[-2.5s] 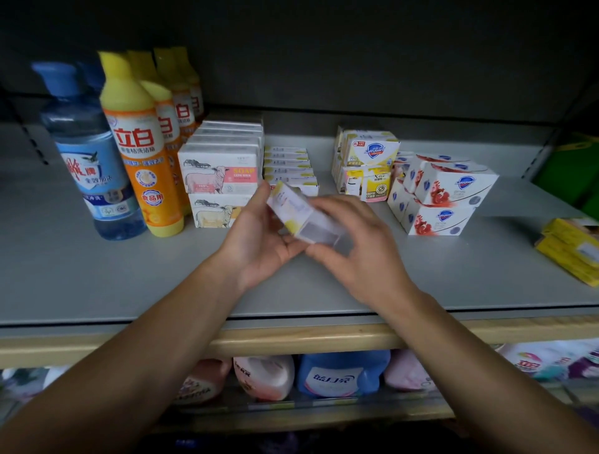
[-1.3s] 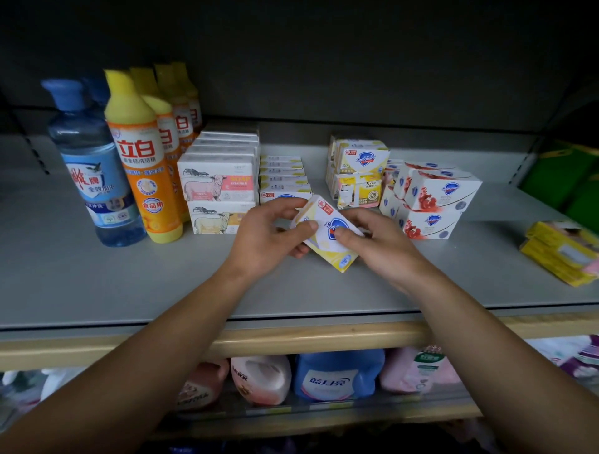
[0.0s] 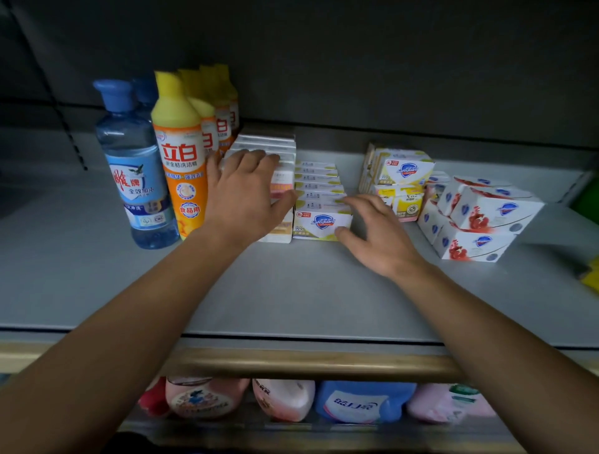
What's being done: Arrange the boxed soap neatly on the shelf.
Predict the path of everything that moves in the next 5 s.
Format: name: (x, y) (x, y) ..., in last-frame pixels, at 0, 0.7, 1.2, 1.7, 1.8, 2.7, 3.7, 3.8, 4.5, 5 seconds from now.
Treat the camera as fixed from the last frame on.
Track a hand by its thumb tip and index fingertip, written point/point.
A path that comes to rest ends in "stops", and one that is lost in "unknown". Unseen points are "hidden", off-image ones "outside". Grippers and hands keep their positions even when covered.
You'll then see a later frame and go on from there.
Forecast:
crumpled yellow soap packet: (399, 201) (405, 204) (409, 205) (371, 256) (376, 257) (585, 249) outside outside stops
left hand: (291, 188)/(274, 157) (393, 209)/(389, 182) (409, 204)/(399, 183) (359, 226)/(362, 241) (356, 225)/(360, 243) (459, 301)/(440, 270) (454, 301)/(440, 277) (451, 292)/(440, 275) (406, 192)/(398, 156) (393, 179)/(392, 153)
right hand: (338, 229)/(343, 200) (395, 269)/(401, 250) (396, 271)/(403, 253) (385, 283)/(391, 232) (393, 274)/(392, 237) outside outside (563, 260)/(570, 240) (452, 288)/(461, 275) (455, 289)/(460, 273)

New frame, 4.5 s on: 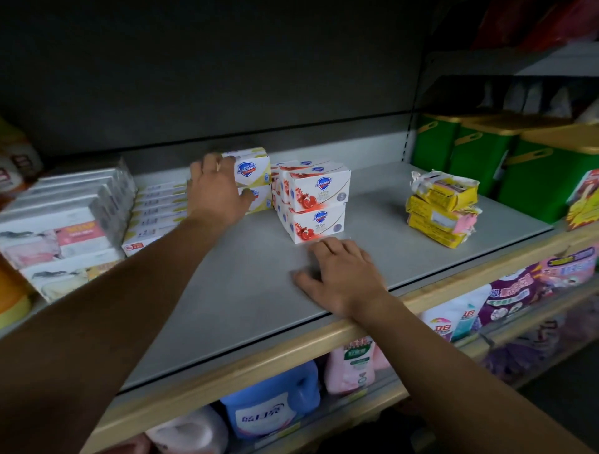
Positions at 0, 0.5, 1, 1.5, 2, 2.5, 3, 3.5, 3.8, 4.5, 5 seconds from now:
white and yellow soap box: (245, 169) (247, 170) (228, 244) (215, 237) (204, 248) (171, 258) (192, 242) (189, 196) (164, 170) (156, 173) (152, 174)
left hand: (246, 190)/(228, 158) (233, 181)/(223, 156) (204, 242)/(201, 225) (181, 233)/(190, 246) (172, 231)/(187, 241) (134, 221)/(193, 227) (166, 235)/(188, 235) (114, 185)/(113, 174) (93, 197)/(79, 190) (89, 199)/(78, 196) (101, 198)/(80, 181)
right hand: (295, 270)/(311, 253) (296, 271)/(311, 251) (261, 288)/(268, 221) (222, 235)/(228, 239) (217, 267)/(222, 223) (176, 286)/(163, 249) (220, 235)/(207, 220) (198, 200)/(195, 176) (166, 170)/(166, 147) (154, 175)/(156, 157) (195, 224)/(205, 201)

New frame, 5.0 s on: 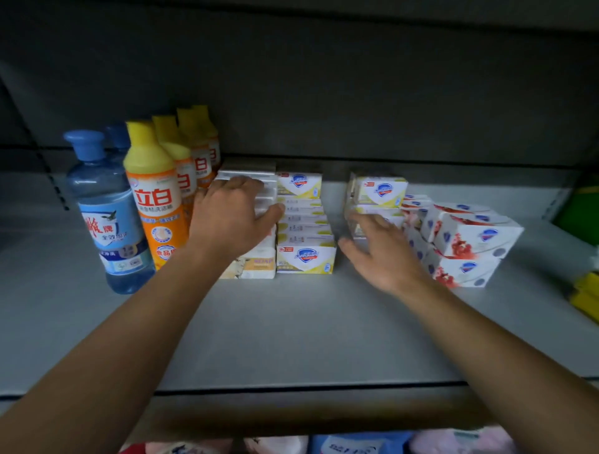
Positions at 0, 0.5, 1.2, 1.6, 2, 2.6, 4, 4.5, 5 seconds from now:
white and yellow soap box: (377, 219) (377, 219) (385, 222) (348, 270) (340, 270) (344, 273) (329, 262) (349, 229) (308, 185)
left hand: (281, 204)/(262, 183) (371, 235)/(367, 215) (381, 218)/(369, 198) (335, 259)/(328, 249) (315, 274)/(318, 260) (314, 249)/(314, 272) (314, 264)/(320, 263) (288, 194)/(275, 178) (276, 208)/(260, 194)
right hand: (344, 244)/(352, 222) (364, 295)/(369, 268) (367, 297)/(370, 271) (366, 308)/(375, 252) (354, 293)/(362, 247) (361, 266)/(350, 286) (366, 271)/(362, 248) (358, 224)/(358, 206) (306, 182)/(307, 165)

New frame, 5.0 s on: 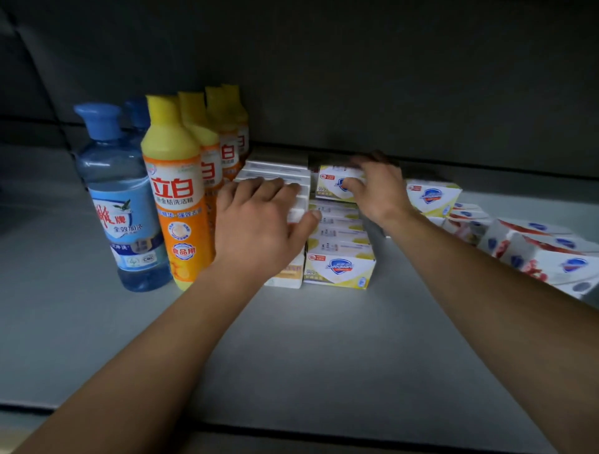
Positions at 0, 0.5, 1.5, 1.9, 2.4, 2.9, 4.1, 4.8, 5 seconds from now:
white and yellow soap box: (431, 197) (431, 197) (431, 197) (424, 196) (447, 222) (373, 303) (331, 300) (389, 276) (391, 221)
left hand: (312, 210)/(292, 191) (311, 208)/(288, 191) (422, 218)/(416, 186) (413, 206)/(401, 179) (426, 241)/(425, 196) (354, 284)/(353, 291) (311, 245)/(355, 255) (364, 264)/(356, 234) (342, 202)/(325, 174)
right hand: (343, 181)/(345, 162) (329, 183)/(336, 167) (402, 310)/(406, 279) (404, 309)/(409, 282) (403, 313)/(411, 284) (403, 339)/(406, 281) (330, 353)/(337, 303) (406, 280)/(412, 253) (408, 230)/(414, 198)

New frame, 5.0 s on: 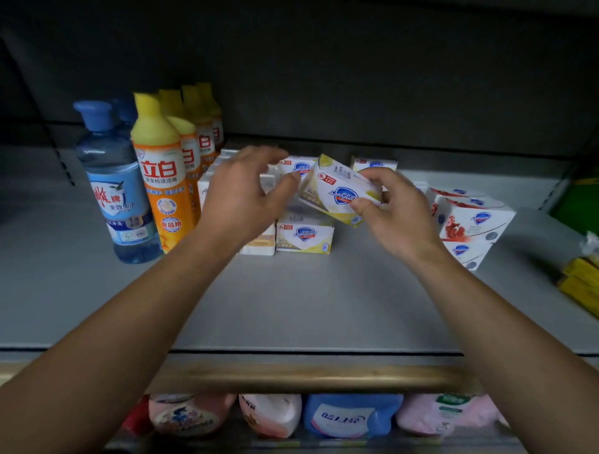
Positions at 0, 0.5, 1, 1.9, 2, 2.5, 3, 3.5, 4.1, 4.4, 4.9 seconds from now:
white and yellow soap box: (341, 191) (305, 173) stops
white and yellow soap box: (376, 199) (376, 199) (376, 199) (376, 199) (377, 200) (382, 197) (350, 240) (340, 259) (331, 244) (306, 262) (344, 245)
left hand: (296, 173)/(284, 154) (277, 181)/(256, 167) (279, 184)/(255, 166) (375, 211)/(369, 188) (374, 207)/(366, 185) (377, 195)/(365, 176) (336, 232)/(330, 220) (312, 228)/(319, 259) (297, 231)/(308, 233) (285, 220)/(326, 230) (319, 239)/(320, 226)
right hand: (353, 196)/(357, 171) (313, 171)/(312, 153) (311, 175)/(318, 153) (365, 271)/(373, 252) (364, 270)/(373, 252) (368, 272)/(376, 256) (363, 279)/(377, 211) (362, 243)/(350, 270) (349, 250)/(359, 220) (290, 301)/(290, 265) (366, 253)/(366, 224)

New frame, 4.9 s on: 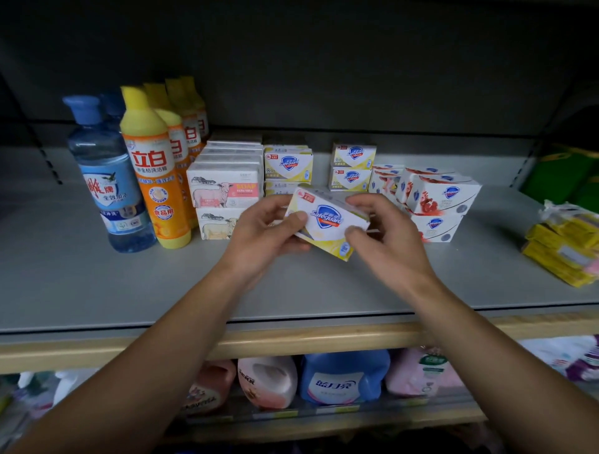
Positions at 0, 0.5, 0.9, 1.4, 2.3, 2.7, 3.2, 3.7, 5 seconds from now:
white and yellow soap box: (327, 221) (312, 174) (289, 171) stops
white and yellow soap box: (354, 155) (354, 155) (354, 155) (354, 155) (354, 155) (358, 156) (370, 155) (337, 190) (309, 223)
left hand: (304, 216)/(304, 206) (262, 164)/(245, 149) (260, 173)/(242, 158) (262, 174)/(242, 155) (368, 173)/(359, 148) (356, 169)/(347, 152) (364, 158)/(361, 139) (331, 189)/(325, 172) (285, 215)/(291, 226)
right hand: (346, 226)/(345, 200) (324, 176)/(325, 151) (299, 171)/(298, 152) (295, 174)/(302, 150) (346, 245)/(353, 227) (347, 245)/(353, 229) (348, 247)/(355, 233) (342, 242)/(367, 178) (322, 245)/(334, 203)

